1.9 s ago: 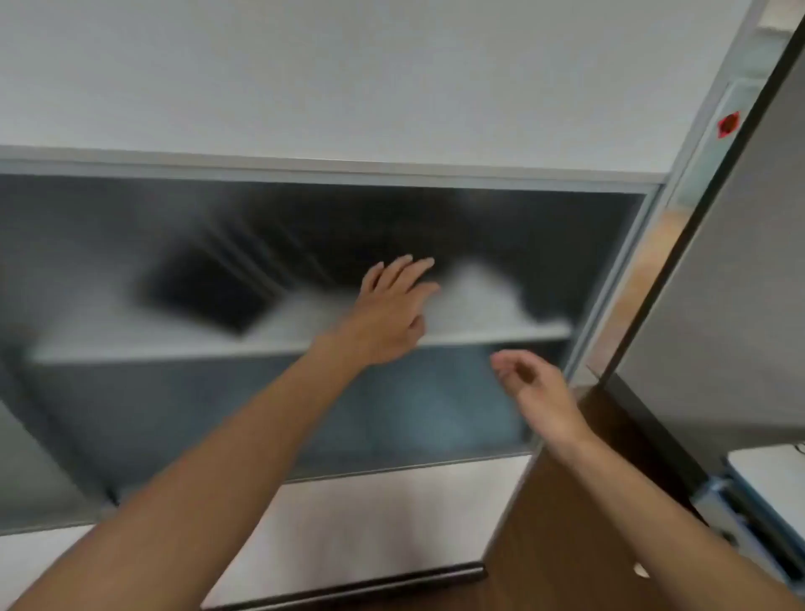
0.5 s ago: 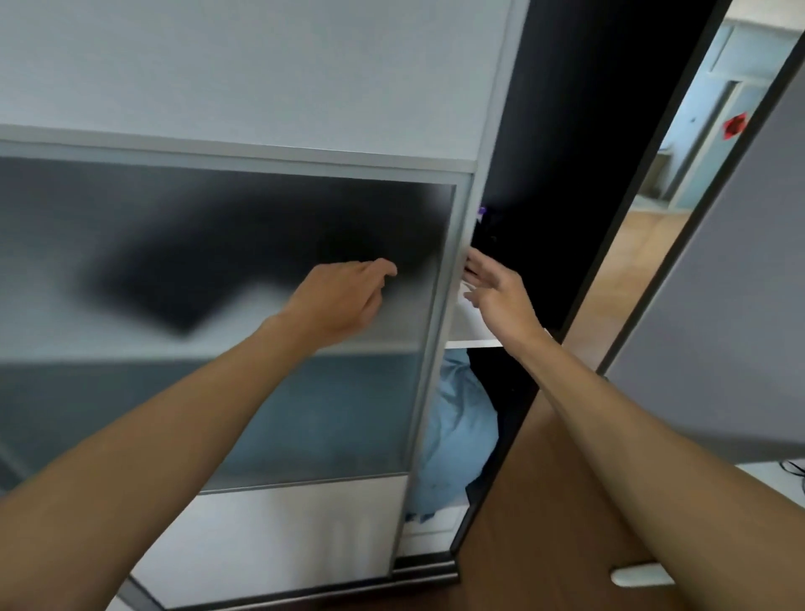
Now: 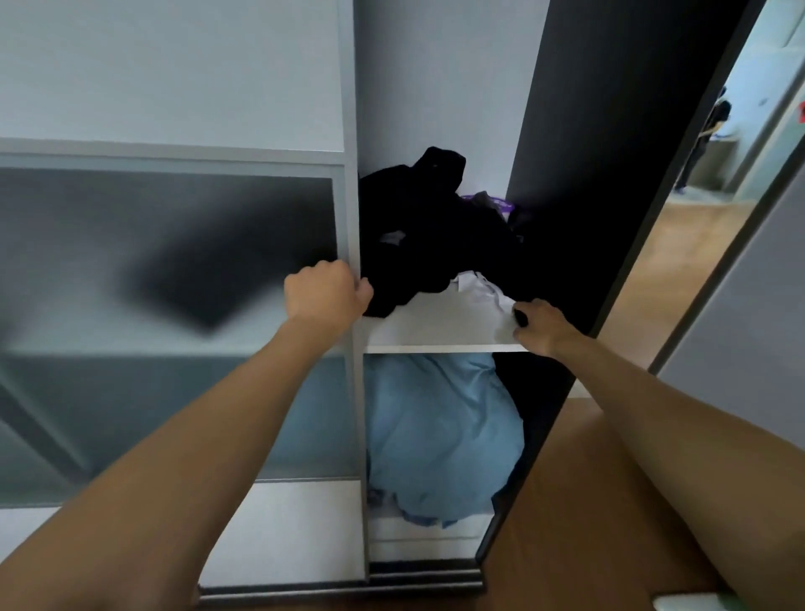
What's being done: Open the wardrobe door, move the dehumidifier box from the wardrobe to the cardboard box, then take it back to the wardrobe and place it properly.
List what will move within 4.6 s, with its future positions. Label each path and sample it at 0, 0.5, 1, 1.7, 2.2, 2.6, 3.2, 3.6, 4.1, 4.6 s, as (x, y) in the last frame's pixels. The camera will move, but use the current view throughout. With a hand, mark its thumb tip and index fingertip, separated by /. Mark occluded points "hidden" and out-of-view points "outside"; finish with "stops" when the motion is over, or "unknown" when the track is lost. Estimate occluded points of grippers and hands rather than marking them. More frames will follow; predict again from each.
sliding wardrobe door with frosted glass: (163, 309) (113, 327) (186, 310) stops
dehumidifier box with purple lid: (496, 208) (496, 208) (496, 208) (496, 208) (496, 208) (477, 209) (480, 179) (484, 186) (470, 245) (315, 421)
crumpled pile of black clothes: (430, 237) (430, 237) (430, 237) (416, 242) (421, 234) (418, 227) (422, 203) stops
left hand: (362, 280)/(341, 299) (291, 322)/(284, 324) (455, 271)/(446, 277) (441, 211)/(425, 206) (459, 234)/(454, 241) (463, 213)/(463, 223) (463, 152)/(469, 178) (470, 163)/(470, 181) (448, 229)/(447, 246) (260, 441)/(266, 437)
right hand: (520, 331)/(518, 309) (530, 351)/(526, 349) (523, 278)/(515, 265) (477, 260)/(462, 252) (497, 190)/(500, 189) (473, 220)/(486, 202) (471, 184)/(487, 163) (476, 189)/(495, 153) (499, 215)/(481, 234) (337, 366)/(323, 387)

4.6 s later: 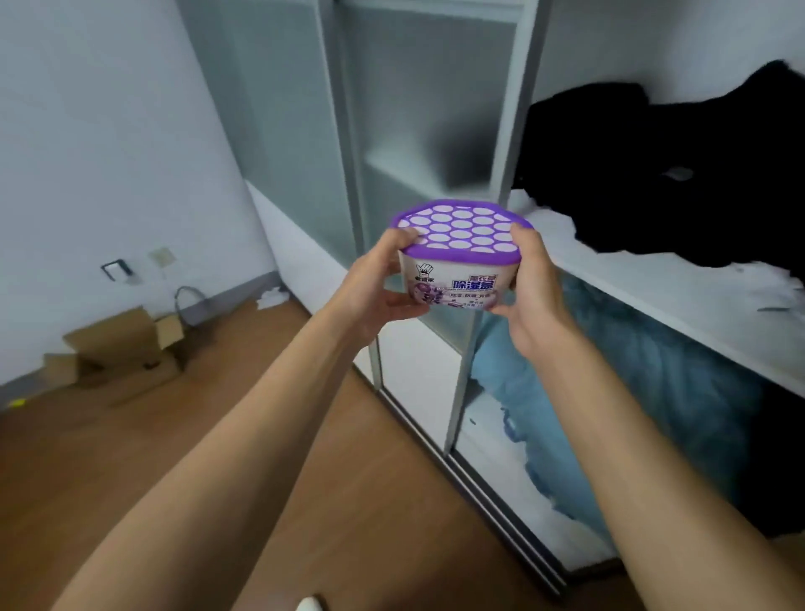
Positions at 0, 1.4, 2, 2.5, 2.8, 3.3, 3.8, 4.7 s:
dehumidifier box with purple lid: (460, 254) outside outside (13, 290) (62, 324) (116, 358) (134, 377) outside
left hand: (418, 239)/(428, 249) outside outside outside (32, 322)/(40, 325) (97, 352)/(103, 358) (118, 365)/(123, 375) outside
right hand: (509, 230)/(487, 240) outside outside (11, 274)/(23, 282) (60, 305)/(60, 312) (112, 344)/(115, 350) (130, 361)/(135, 371) outside

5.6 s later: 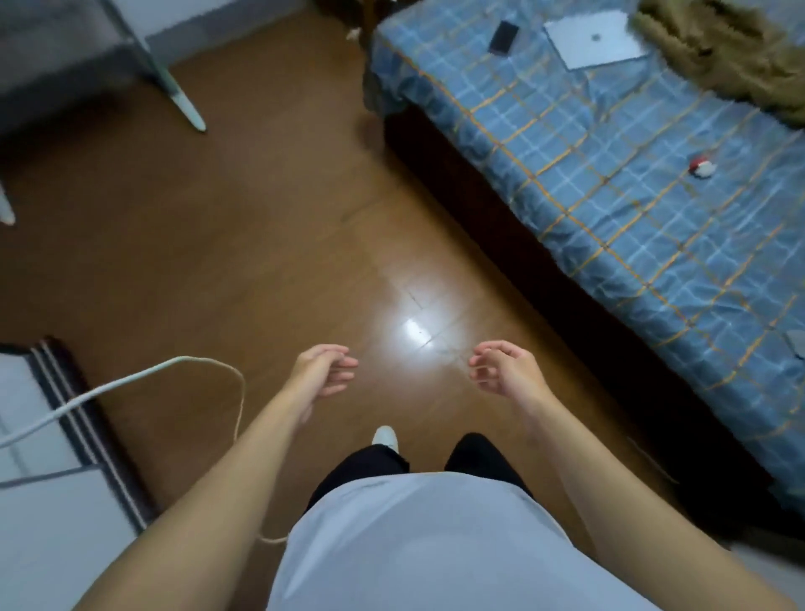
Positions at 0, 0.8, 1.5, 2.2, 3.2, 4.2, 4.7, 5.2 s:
left hand: (336, 358)/(349, 353) (246, 262)/(253, 257) (119, 113)/(132, 113) (44, 70)/(56, 71) outside outside outside outside
right hand: (487, 354)/(472, 355) (356, 182)/(357, 193) (270, 87)/(274, 100) outside outside outside outside outside

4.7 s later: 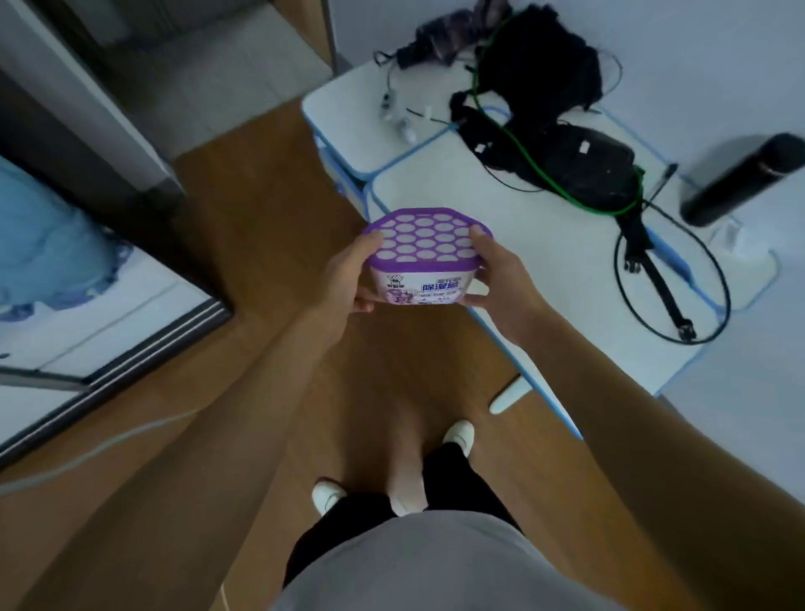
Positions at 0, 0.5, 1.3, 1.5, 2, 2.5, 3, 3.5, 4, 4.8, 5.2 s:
dehumidifier box with purple lid: (425, 257) outside outside outside outside outside outside outside outside outside outside
left hand: (383, 237)/(391, 256) outside outside outside outside outside outside outside outside outside outside
right hand: (467, 235)/(453, 242) outside outside outside outside outside outside outside outside outside outside

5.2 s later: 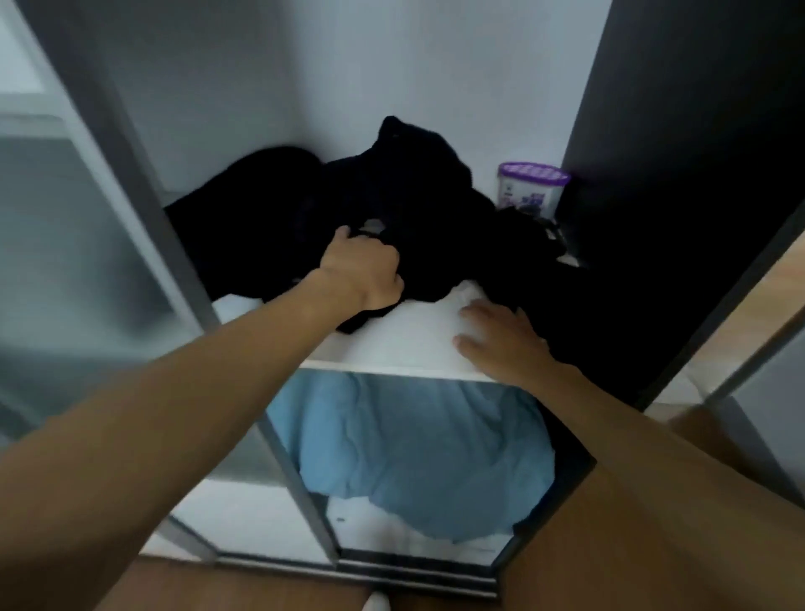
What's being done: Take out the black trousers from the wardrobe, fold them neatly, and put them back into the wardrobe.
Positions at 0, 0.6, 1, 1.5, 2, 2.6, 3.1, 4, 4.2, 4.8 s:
sliding wardrobe door with frosted glass: (69, 277) outside outside outside hidden hidden hidden hidden hidden hidden
black trousers: (239, 224) (239, 224) (239, 224) (239, 224) (239, 224) (252, 265) (241, 287) (220, 403) (182, 498) outside
crumpled pile of black clothes: (415, 220) (390, 226) stops
left hand: (396, 271)/(381, 277) (219, 350)/(211, 319) (142, 344)/(139, 310) (26, 340)/(18, 314) (48, 312)/(46, 314) (168, 205)/(178, 246) (111, 221)/(121, 200) outside outside outside
right hand: (457, 336)/(461, 309) (346, 373)/(349, 344) (318, 351)/(345, 343) (312, 348)/(340, 341) (211, 253)/(221, 230) (207, 265)/(186, 271) (193, 199)/(228, 157) outside/(11, 508) (51, 502)/(39, 513) outside

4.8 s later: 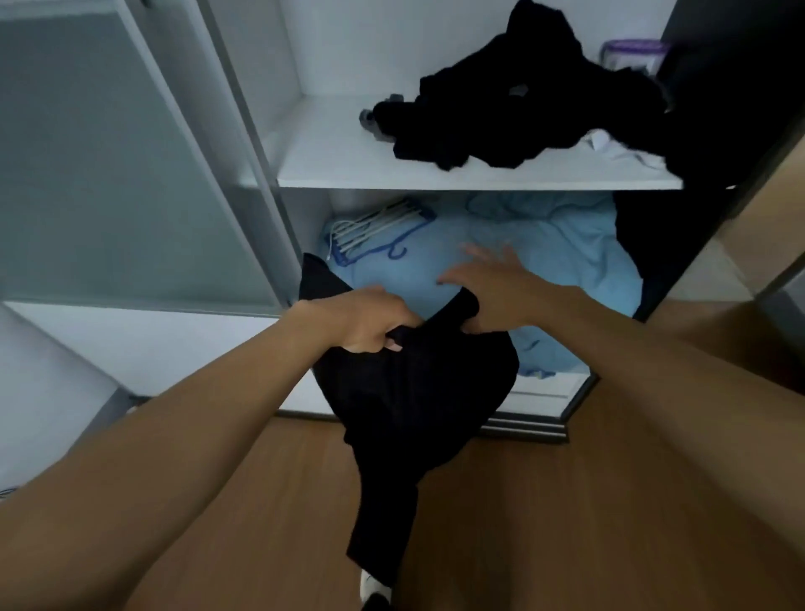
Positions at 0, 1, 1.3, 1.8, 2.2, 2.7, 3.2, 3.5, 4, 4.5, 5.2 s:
black trousers: (415, 397) (351, 402) (341, 397) (370, 448) (374, 430) (372, 417) (388, 408) (375, 401) (374, 388) (397, 431) (393, 464)
left hand: (402, 346)/(403, 343) (248, 333)/(245, 321) (213, 282)/(196, 302) (277, 362)/(285, 371) (336, 328)/(335, 346) (276, 268)/(330, 286) (343, 280)/(352, 278) (348, 304)/(347, 283) (326, 349)/(335, 340) (342, 356)/(350, 366) (262, 358)/(276, 375)
right hand: (462, 329)/(437, 272) (396, 331)/(415, 330) (378, 309)/(400, 317) (358, 376)/(349, 380) (355, 349)/(363, 326) (340, 320)/(406, 311) (440, 319)/(468, 311) (433, 302)/(443, 276) (424, 294)/(421, 300) (444, 332)/(437, 344) (457, 358)/(433, 369)

